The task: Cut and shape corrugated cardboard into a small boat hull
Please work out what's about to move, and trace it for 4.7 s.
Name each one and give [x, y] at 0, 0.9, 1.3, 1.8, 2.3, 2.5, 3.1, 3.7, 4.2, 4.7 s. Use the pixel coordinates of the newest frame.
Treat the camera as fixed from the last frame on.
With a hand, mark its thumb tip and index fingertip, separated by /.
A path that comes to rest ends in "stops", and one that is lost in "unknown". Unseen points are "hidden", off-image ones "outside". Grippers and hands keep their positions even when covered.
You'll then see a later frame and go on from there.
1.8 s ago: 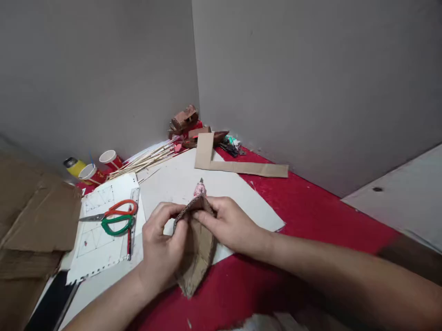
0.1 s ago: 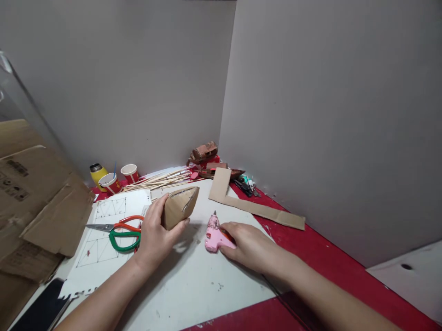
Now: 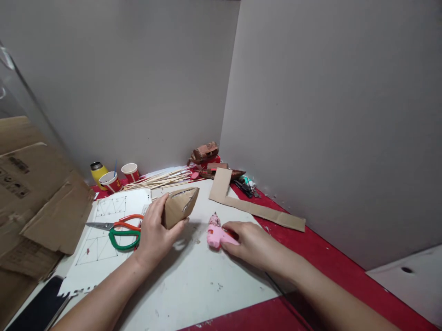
cardboard boat hull: [179, 206] [181, 210] [183, 211] [183, 212] [183, 212] [183, 212] [173, 205] [194, 259] [213, 275] [210, 308]
pink hot glue gun: [218, 235] [235, 228] [233, 228] [233, 230] [232, 232] [232, 232] [228, 224] [223, 235] stops
left hand: [182, 218]/[171, 194] [181, 223]/[172, 197] [183, 224]/[175, 199] [183, 226]/[174, 199] [183, 225]/[174, 200] [183, 225]/[174, 200] [182, 216]/[167, 194] [187, 220]/[219, 240] [206, 232]/[224, 247] [204, 250]/[197, 251]
right hand: [224, 240]/[223, 239] [226, 241]/[217, 243] [222, 238]/[210, 233] [223, 241]/[216, 246] [222, 242]/[212, 242] [221, 242]/[209, 232] [226, 231]/[222, 228] [221, 226]/[216, 225] [227, 222]/[226, 230] [208, 247]/[211, 257]

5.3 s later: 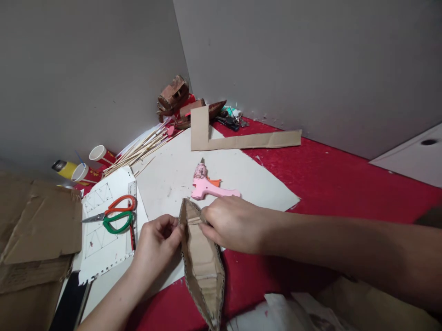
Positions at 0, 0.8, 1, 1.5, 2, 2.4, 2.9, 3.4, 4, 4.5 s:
cardboard boat hull: [202, 262] [204, 259] [206, 259] [205, 260] [198, 239] [195, 226] [189, 246] [201, 252] [209, 252] [203, 243]
left hand: [183, 225]/[180, 237] [183, 222]/[180, 237] [183, 223]/[177, 240] [182, 220]/[179, 237] [156, 208]/[168, 205] [168, 216]/[164, 200] [167, 220]/[167, 212] [176, 222]/[177, 218] [180, 220]/[182, 219] [176, 217]/[169, 204]
right hand: [203, 225]/[215, 231] [203, 222]/[210, 229] [204, 223]/[212, 230] [204, 225]/[211, 231] [200, 197]/[214, 204] [199, 189]/[211, 199] [188, 214]/[186, 210] [189, 212]/[191, 220] [192, 209]/[197, 216] [191, 203]/[198, 210]

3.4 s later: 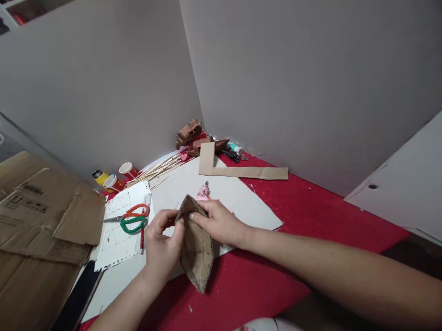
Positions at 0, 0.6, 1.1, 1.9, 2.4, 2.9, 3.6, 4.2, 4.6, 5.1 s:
cardboard boat hull: [196, 245] [203, 246] [200, 240] [202, 240] [204, 241] [203, 241] [202, 238] [171, 219] [171, 200] [170, 205]
pink hot glue gun: [204, 193] [204, 193] [204, 193] [204, 193] [204, 193] [204, 193] [204, 193] [204, 193] [206, 203] [219, 202]
left hand: [181, 219]/[182, 217] [184, 219]/[185, 219] [181, 215]/[178, 207] [183, 215]/[182, 209] [185, 216]/[183, 208] [187, 214]/[185, 209] [178, 212]/[176, 211] [168, 212]/[168, 215] [162, 200]/[161, 198] [158, 225]/[158, 219]
right hand: [191, 215]/[192, 222] [194, 215]/[197, 220] [194, 210]/[198, 216] [193, 209]/[198, 217] [193, 209]/[194, 217] [192, 209]/[194, 216] [193, 207]/[200, 214] [196, 198]/[202, 204] [216, 216]/[222, 209] [224, 208]/[225, 203]

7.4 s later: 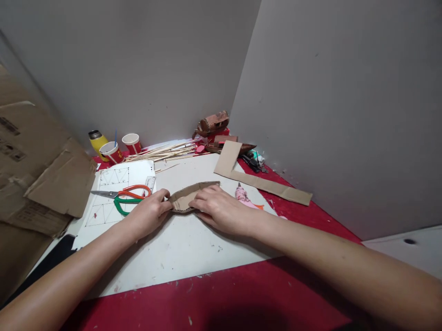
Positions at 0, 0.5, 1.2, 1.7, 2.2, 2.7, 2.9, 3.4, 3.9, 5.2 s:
cardboard boat hull: [188, 198] [191, 203] [199, 195] [196, 204] [196, 204] [196, 204] [196, 204] [196, 204] [201, 192] [188, 197]
L-shaped cardboard strip: [247, 179] [247, 179] [247, 179] [247, 179] [247, 179] [247, 179] [247, 179] [240, 174] [260, 147] [261, 160]
left hand: [169, 207]/[173, 212] [162, 207]/[172, 205] [139, 205]/[144, 189] [37, 175]/[36, 166] [222, 226]/[214, 207] [270, 248]/[258, 214] [262, 235]/[249, 212] [212, 236]/[214, 231] [185, 212]/[198, 200] [197, 183]/[195, 179]
right hand: [197, 212]/[192, 213] [222, 183]/[215, 178] [218, 180]/[211, 184] [211, 174]/[208, 171] [219, 224]/[224, 236] [280, 220]/[283, 242] [291, 193]/[300, 213] [258, 177]/[255, 173] [279, 161]/[276, 164] [207, 184]/[208, 188]

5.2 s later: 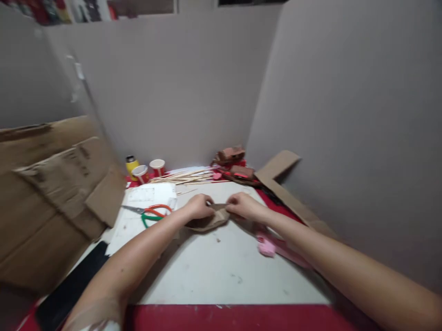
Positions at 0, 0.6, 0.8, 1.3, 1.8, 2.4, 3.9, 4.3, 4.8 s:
cardboard boat hull: [209, 219] [207, 220] [207, 220] [207, 220] [207, 220] [207, 220] [218, 236] stops
rectangular cardboard sheet: [106, 195] [106, 195] [106, 195] [111, 194] [188, 226] [257, 208] [251, 187] [237, 198] [234, 222]
left hand: [218, 207]/[215, 203] [175, 195]/[174, 186] [136, 191]/[138, 183] [104, 200]/[107, 187] [158, 207]/[160, 194] [183, 193]/[179, 193] [200, 213]/[201, 207] [191, 189]/[197, 188] [207, 206]/[210, 199]
right hand: [227, 209]/[228, 213] [232, 204]/[230, 204] [239, 213]/[235, 211] [253, 253]/[241, 244] [259, 232]/[241, 223] [288, 208]/[295, 223] [274, 190]/[282, 199] [267, 201]/[267, 209] [262, 216]/[255, 218]

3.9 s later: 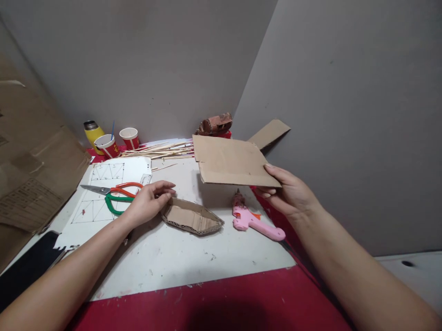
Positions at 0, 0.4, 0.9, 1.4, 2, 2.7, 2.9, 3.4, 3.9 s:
rectangular cardboard sheet: [233, 162] [217, 177] [211, 205] [219, 160] [201, 182] [205, 201] [194, 235] [187, 249] [195, 258]
left hand: [173, 195]/[175, 187] [159, 167]/[170, 165] [178, 188]/[184, 178] [185, 192]/[187, 184] [194, 201]/[197, 208] [152, 166]/[147, 175] [156, 180]/[152, 180] [153, 209]/[144, 199] [156, 220]/[138, 224]
right hand: [259, 165]/[264, 175] [251, 179]/[248, 187] [244, 197]/[234, 199] [246, 177]/[235, 179] [236, 199]/[231, 202] [244, 191]/[246, 198] [227, 211]/[222, 213] [222, 208]/[210, 192] [230, 193]/[225, 191]

